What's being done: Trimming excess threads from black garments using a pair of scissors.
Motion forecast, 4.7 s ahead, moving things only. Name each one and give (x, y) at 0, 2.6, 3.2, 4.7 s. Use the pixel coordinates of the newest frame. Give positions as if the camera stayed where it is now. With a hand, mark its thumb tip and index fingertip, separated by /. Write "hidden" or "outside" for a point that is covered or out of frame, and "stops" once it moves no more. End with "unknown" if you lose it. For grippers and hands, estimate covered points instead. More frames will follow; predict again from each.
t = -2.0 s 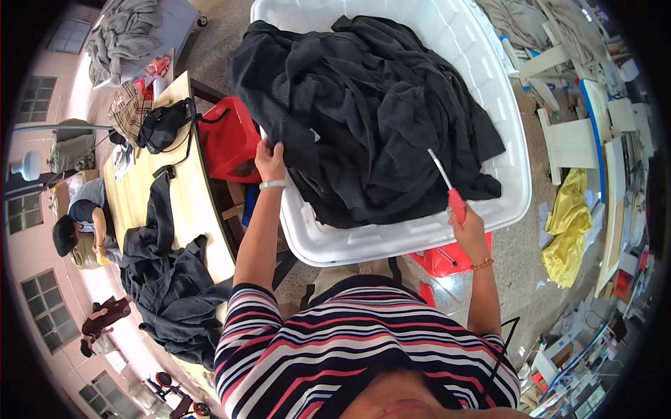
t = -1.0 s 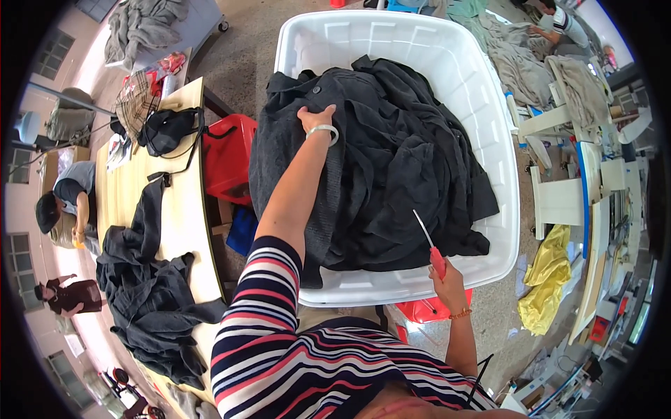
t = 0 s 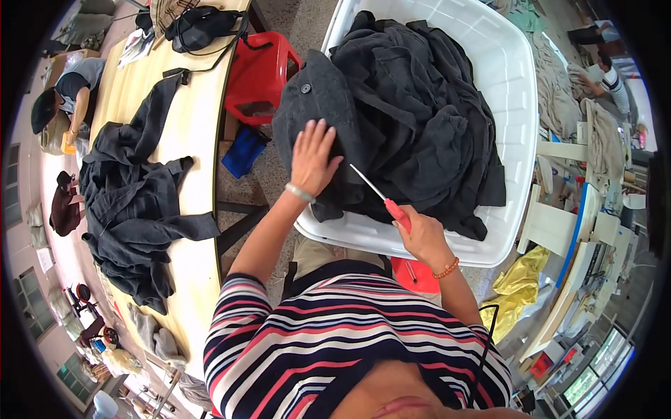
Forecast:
red-handled trimming tool: (389, 203) (425, 189) (446, 214) (486, 243)
black buttoned garment: (320, 120) (121, 208) (131, 208) (136, 198)
left hand: (337, 159)/(333, 129) (54, 171)/(54, 169) (191, 148)/(186, 142) (473, 160)/(462, 151)
right hand: (398, 224)/(401, 212) (420, 211)/(422, 203) (432, 235)/(438, 236) (479, 254)/(481, 248)

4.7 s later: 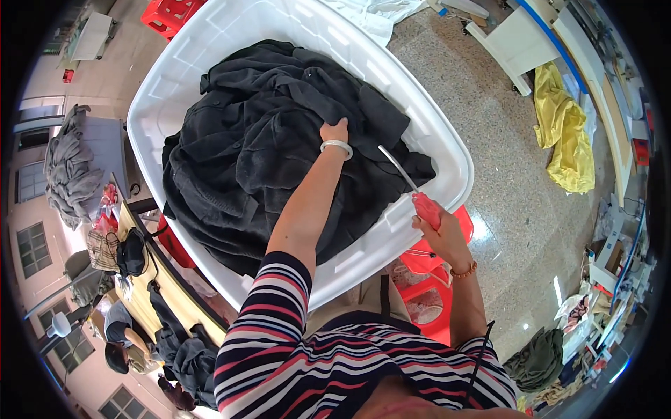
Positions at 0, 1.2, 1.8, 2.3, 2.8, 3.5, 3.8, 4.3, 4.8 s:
red-handled trimming tool: (418, 196) (328, 237) (379, 223) (363, 197) (302, 141) (280, 149) (311, 134) (245, 257) (267, 244)
black buttoned garment: (330, 110) (242, 216) (207, 222) (243, 213) (217, 225) (200, 283) (190, 333) (106, 410) (186, 271)
left hand: (347, 117)/(335, 119) (214, 336)/(217, 332) (216, 162)/(194, 152) (261, 284)/(259, 280) (201, 156)/(193, 140) (271, 238)/(269, 215) (266, 262)/(269, 243) (110, 213)/(107, 207) (197, 228)/(201, 222)
right hand: (417, 221)/(420, 205) (332, 263)/(338, 249) (379, 248)/(385, 229) (366, 219)/(373, 206) (303, 165)/(318, 176) (293, 187)/(301, 183) (310, 169)/(324, 169) (258, 277)/(239, 257) (285, 263)/(289, 248)

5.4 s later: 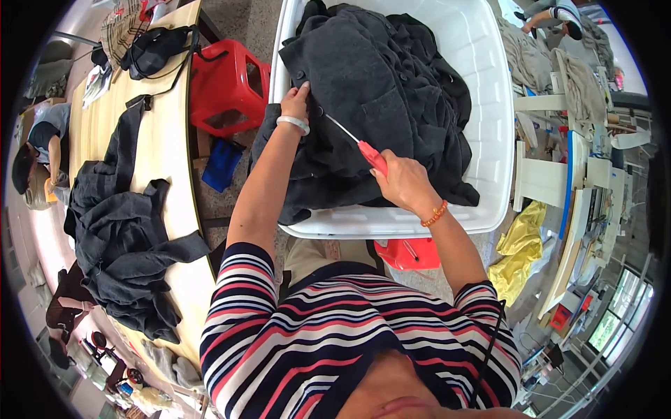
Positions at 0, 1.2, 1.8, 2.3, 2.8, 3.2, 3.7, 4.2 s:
red-handled trimming tool: (363, 147) (404, 207) (413, 187) (382, 169) (351, 177) (414, 186) (456, 205) (455, 185)
black buttoned garment: (341, 115) (339, 127) (330, 140) (93, 199) (96, 223) (110, 220) stops
left hand: (307, 83)/(307, 89) (352, 162)/(344, 142) (307, 133)/(302, 129) unknown
right hand: (376, 170)/(386, 162) (411, 225)/(417, 216) (417, 207)/(419, 199) (379, 190)/(382, 184) (350, 201)/(361, 193) (408, 206)/(415, 203) (452, 219)/(454, 215) (456, 201)/(456, 195)

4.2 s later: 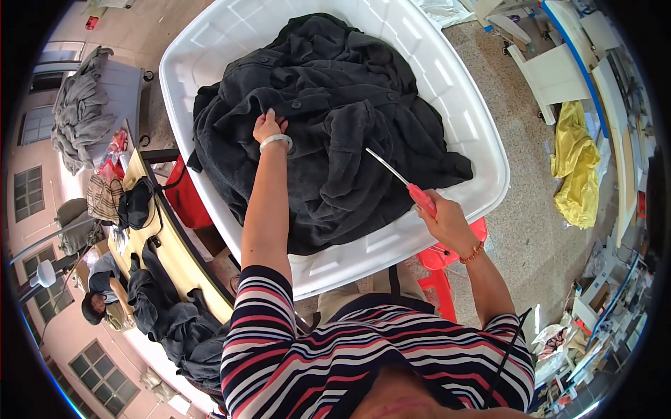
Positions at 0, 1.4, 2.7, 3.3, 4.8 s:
red-handled trimming tool: (412, 189) (304, 181) (348, 174) (340, 168) (537, 333)
black buttoned garment: (278, 110) (245, 143) (269, 139) (269, 142) (412, 243)
left hand: (271, 108)/(269, 111) (238, 162)/(203, 153) (323, 132)/(325, 112) (314, 147)/(310, 125) (307, 252)/(298, 227)
right hand: (419, 208)/(421, 198) (314, 201)/(320, 186) (358, 198)/(366, 184) (354, 194)/(363, 177) (430, 342)/(458, 308)

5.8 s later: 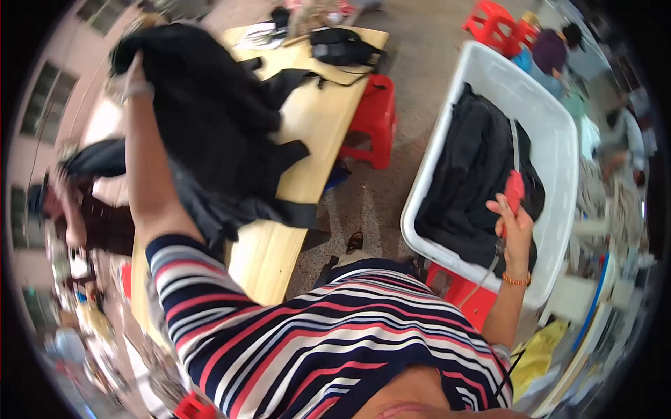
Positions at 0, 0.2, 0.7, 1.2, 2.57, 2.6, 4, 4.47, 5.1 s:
red-handled trimming tool: (515, 179) (513, 193) (535, 279) (530, 301) (523, 200) (524, 200) (498, 216) (493, 257) (494, 248)
black buttoned garment: (199, 115) (218, 131) (259, 133) stops
black buttoned garment: hidden hidden (490, 231) (508, 244) (463, 164) (467, 165) (483, 155) (473, 163) (465, 167)
left hand: (144, 55)/(126, 70) (237, 86)/(227, 84) (464, 251)/(473, 238) (489, 251)/(495, 246) (390, 177)/(389, 173) (399, 169)/(397, 166) (475, 198)/(478, 194) (478, 206)/(482, 200) (468, 217)/(468, 208)
right hand: (505, 202)/(500, 197) (501, 215)/(499, 212) (520, 288)/(517, 289) (519, 308)/(516, 309) (517, 209)/(512, 222) (517, 208)/(513, 221) (496, 234)/(505, 230) (495, 273)/(499, 274) (496, 267)/(501, 264)

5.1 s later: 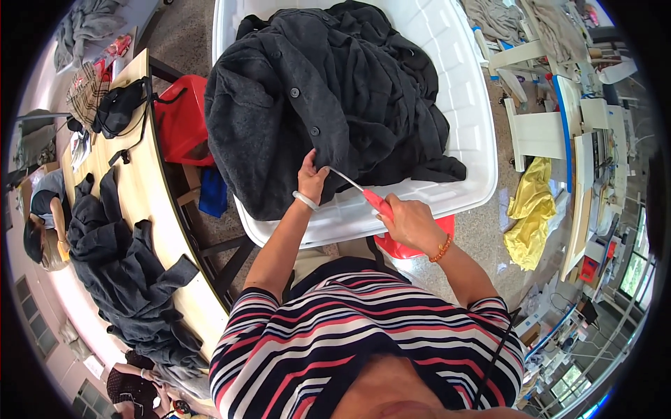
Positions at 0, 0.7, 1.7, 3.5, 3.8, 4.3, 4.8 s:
red-handled trimming tool: (368, 194) (362, 154) (336, 110) (333, 187) (385, 184) (425, 196) (415, 159)
black buttoned garment: (275, 126) (277, 122) (283, 106) (116, 261) stops
black buttoned garment: hidden hidden hidden (311, 109) (311, 109) (319, 90) (329, 64)
left hand: (327, 165)/(323, 152) (302, 88)/(298, 90) (294, 103)/(294, 102) (107, 312)/(104, 313) (142, 217)/(134, 213) (330, 127)/(315, 119) outside
right hand: (383, 217)/(391, 205) (370, 177)/(379, 167) (347, 140)/(360, 133) (327, 214)/(337, 206) (381, 213)/(390, 209) (421, 214)/(430, 209) (420, 179)/(426, 174)

